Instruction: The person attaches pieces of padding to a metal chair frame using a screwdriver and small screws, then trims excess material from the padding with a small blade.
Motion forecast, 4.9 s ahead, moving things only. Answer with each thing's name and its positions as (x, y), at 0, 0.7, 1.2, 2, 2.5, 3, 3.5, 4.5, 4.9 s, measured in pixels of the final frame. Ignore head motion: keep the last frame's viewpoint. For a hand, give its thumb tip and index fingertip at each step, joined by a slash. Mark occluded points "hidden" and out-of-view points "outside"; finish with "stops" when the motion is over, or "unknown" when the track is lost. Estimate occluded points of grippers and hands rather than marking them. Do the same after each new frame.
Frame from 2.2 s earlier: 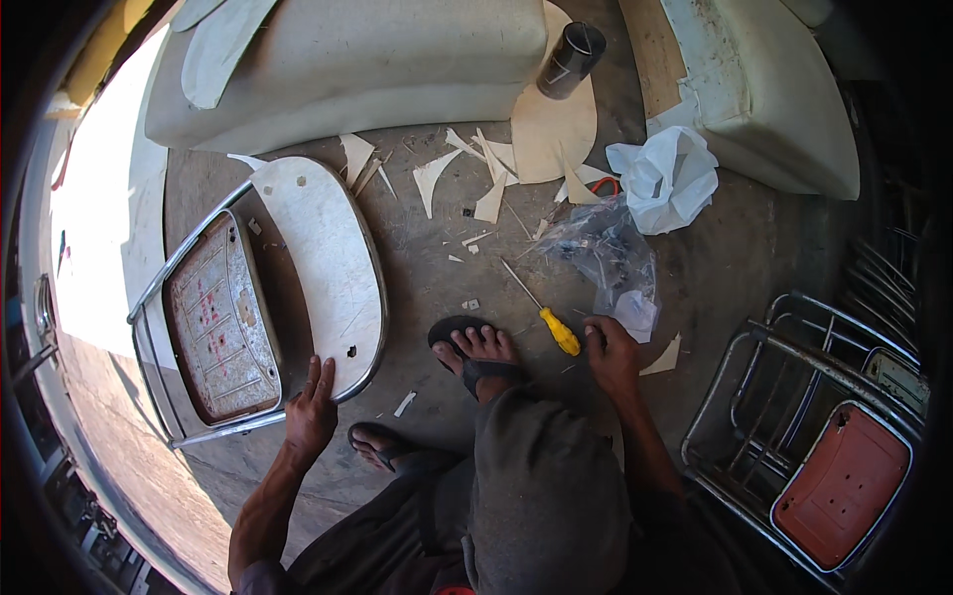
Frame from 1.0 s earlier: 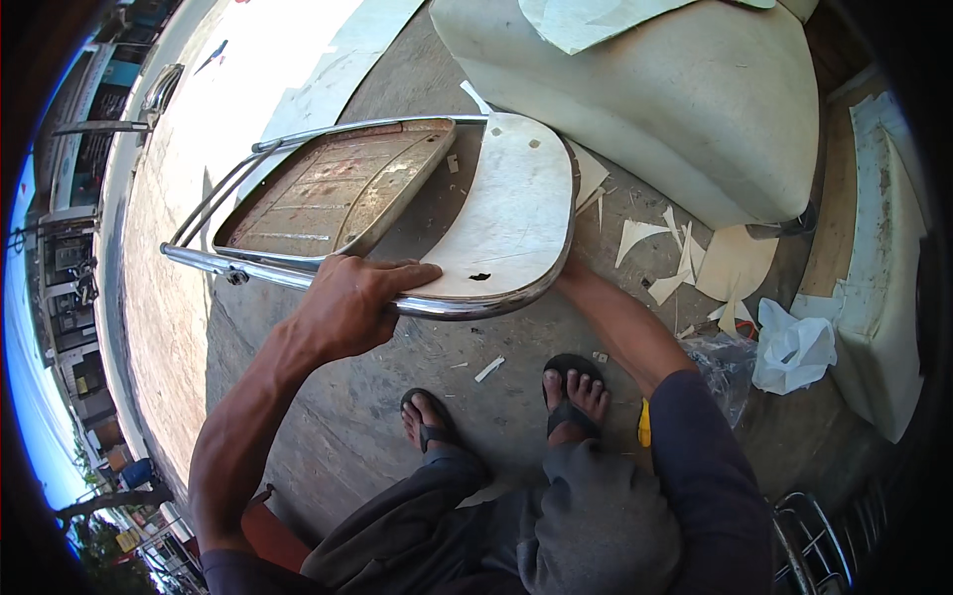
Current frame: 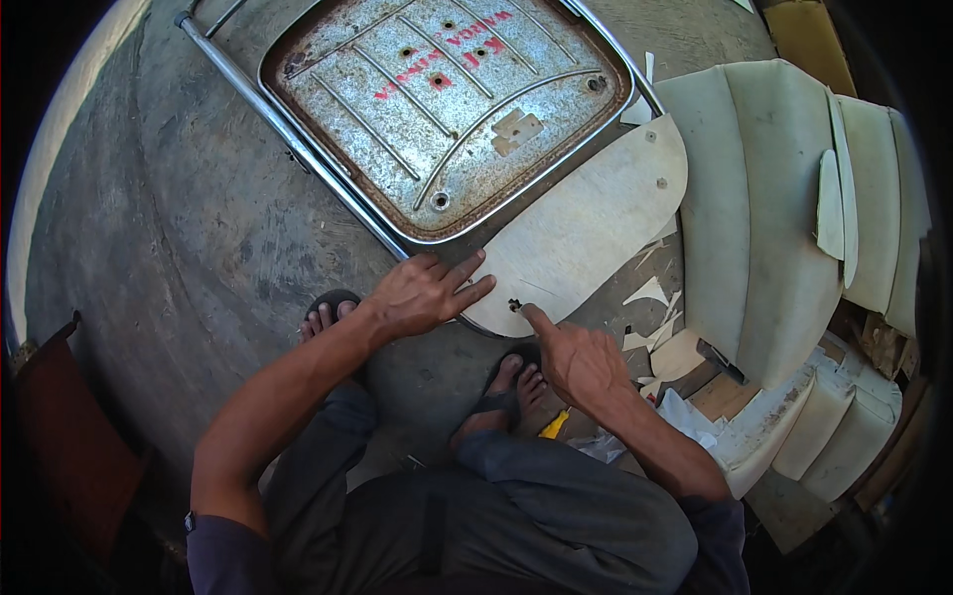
utility knife: hidden hidden (534, 307) (534, 314) (534, 317) (555, 310) (573, 324) (609, 370) (609, 370)
left hand: (447, 293)/(493, 275) (452, 295)/(488, 278) (456, 292)/(491, 277) (465, 302)/(501, 280) (471, 303)/(502, 280) (467, 303)/(501, 280) (445, 296)/(491, 282) stops
right hand: (548, 350)/(537, 309) (543, 341)/(529, 308) (556, 327)/(541, 306) (542, 326)/(550, 331) (546, 332)/(557, 332) (553, 312)/(551, 307) (564, 344)/(569, 320) (514, 321)/(522, 308) (519, 323)/(522, 305)

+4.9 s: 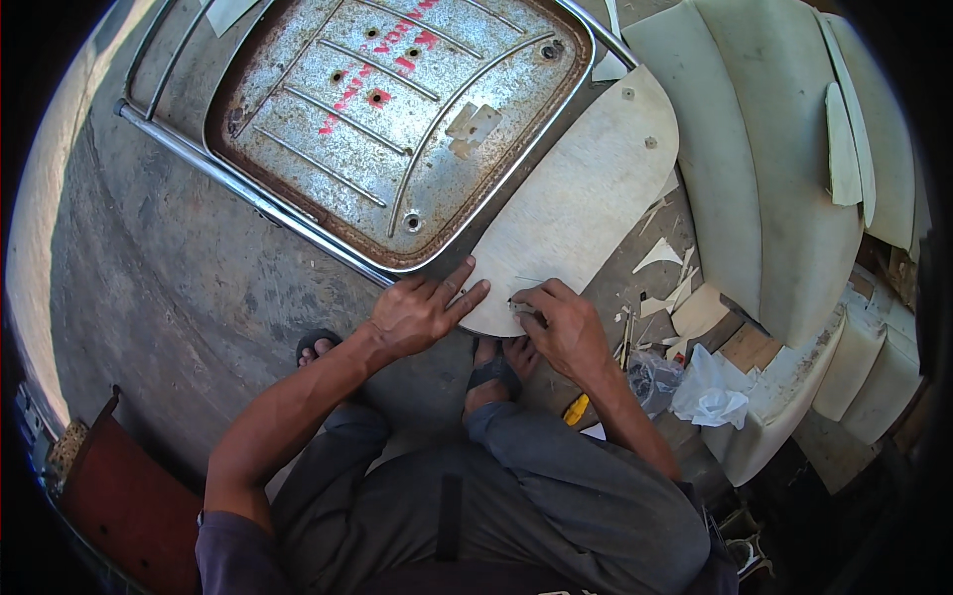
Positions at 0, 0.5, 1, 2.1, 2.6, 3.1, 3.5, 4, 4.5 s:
metal folding chair with plywood backrest: (432, 131) (426, 133) (427, 130) (424, 127) (425, 126) (425, 127) (426, 125) (422, 104) (420, 106)
tiny plywood chip: (517, 306) (513, 305) (511, 305) (508, 305) (512, 307) (512, 307) (513, 304) (501, 299) (562, 300)
left hand: (449, 304)/(488, 281) (443, 305)/(485, 283) (453, 314)/(479, 289) (456, 320)/(502, 301) (454, 317)/(503, 302) (457, 317)/(503, 300) (450, 312)/(503, 302) (431, 304)/(492, 293) (439, 298)/(494, 288)
right hand: (522, 317)/(523, 298) (520, 312)/(525, 303) (516, 306)/(526, 303) (524, 317)/(511, 306) (533, 314)/(516, 298) (535, 316)/(518, 298) (534, 314)/(520, 292) (508, 305)/(512, 294) (563, 305)/(563, 301)

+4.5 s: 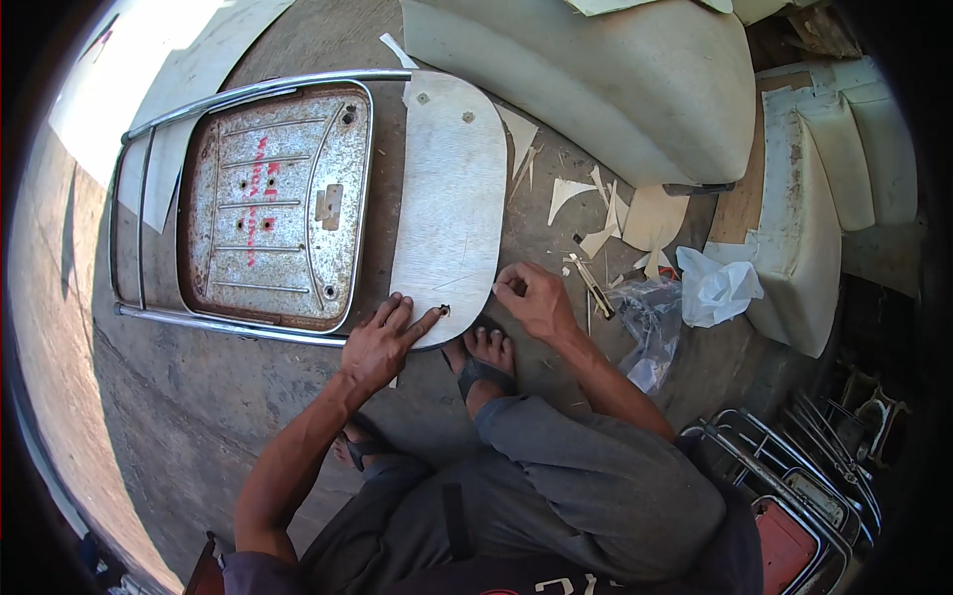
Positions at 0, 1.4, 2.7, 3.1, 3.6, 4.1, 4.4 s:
angular plywood scrap: (594, 242) (457, 303) (485, 292) (458, 323) (489, 316) (516, 324) (532, 301)
left hand: (399, 340)/(436, 310) (414, 339)/(436, 309) (430, 335)/(434, 293) (460, 319)/(458, 310) (486, 325)/(484, 318) (514, 333)/(513, 328) (526, 309)/(524, 299)
right hand: (498, 291)/(501, 288) (452, 294)/(456, 286) (490, 309)/(493, 294) (563, 282)/(563, 269) (531, 315)/(537, 301) (590, 288)/(601, 275) (574, 303)/(581, 291)

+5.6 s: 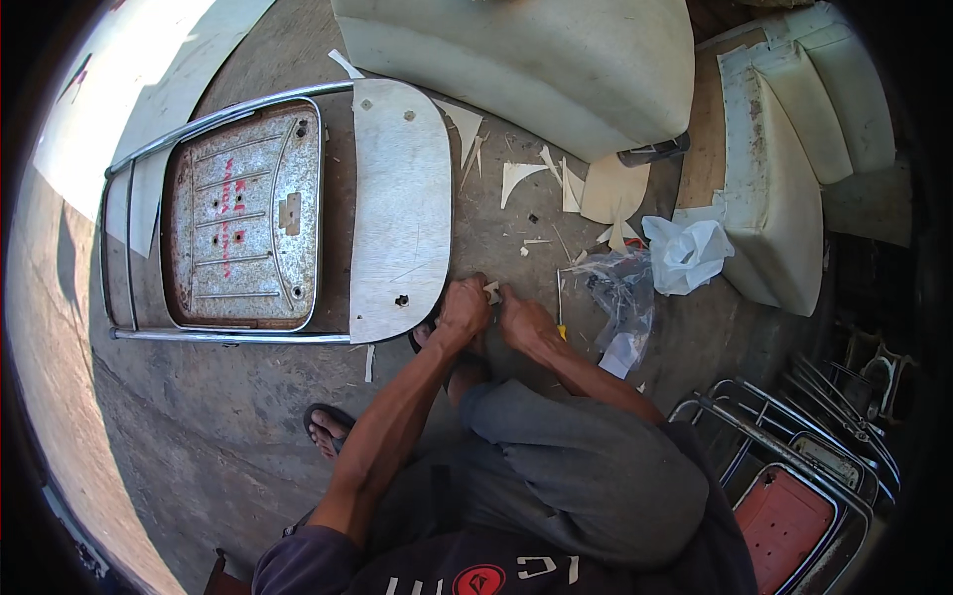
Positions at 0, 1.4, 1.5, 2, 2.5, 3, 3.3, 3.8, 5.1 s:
right hand: (509, 312)/(506, 299) (504, 312)/(501, 293) (505, 317)/(503, 297) (502, 313)/(499, 297) (504, 311)/(506, 298) (504, 318)/(502, 303) (503, 315)/(500, 295) (510, 318)/(510, 301) (525, 301)/(519, 290)

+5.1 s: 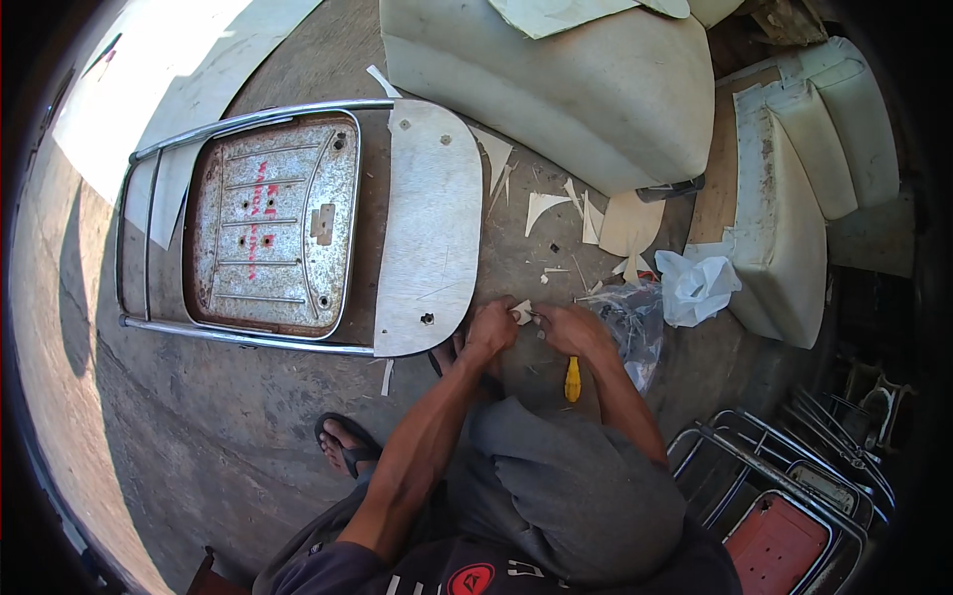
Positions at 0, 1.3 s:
utility knife: (538, 318) (517, 311)
right hand: (542, 320)/(537, 309) (516, 312)/(522, 310)

